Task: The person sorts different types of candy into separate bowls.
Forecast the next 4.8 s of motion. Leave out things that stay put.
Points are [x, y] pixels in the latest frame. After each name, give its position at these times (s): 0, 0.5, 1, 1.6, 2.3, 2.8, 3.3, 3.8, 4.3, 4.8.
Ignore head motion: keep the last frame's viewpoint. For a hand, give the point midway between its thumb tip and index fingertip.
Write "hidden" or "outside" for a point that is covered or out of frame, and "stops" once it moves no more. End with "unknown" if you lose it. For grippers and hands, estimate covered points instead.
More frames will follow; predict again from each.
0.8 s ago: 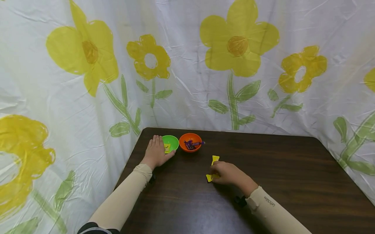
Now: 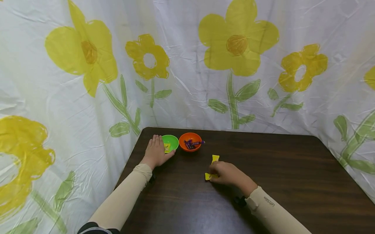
yellow wrapped candy: [212, 176] [207, 170] [200, 162] [192, 154] [183, 145] [180, 142] [176, 142] [173, 147] stops
right hand: [208, 179] [203, 173] [196, 164] [188, 156] [180, 147] [176, 143] [173, 143] [172, 139] [180, 140] [193, 145]

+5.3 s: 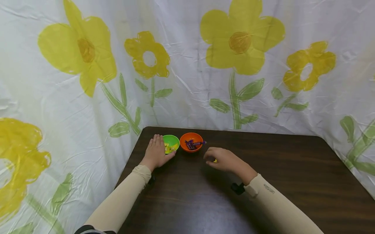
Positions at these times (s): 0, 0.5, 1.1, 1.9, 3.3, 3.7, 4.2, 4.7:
yellow wrapped candy: [216, 161] [216, 161] [216, 161] [216, 162] [207, 158] [200, 152] [190, 146] [182, 141]
right hand: [203, 162] [213, 161] [214, 161] [214, 163] [204, 160] [197, 154] [186, 147] [178, 142]

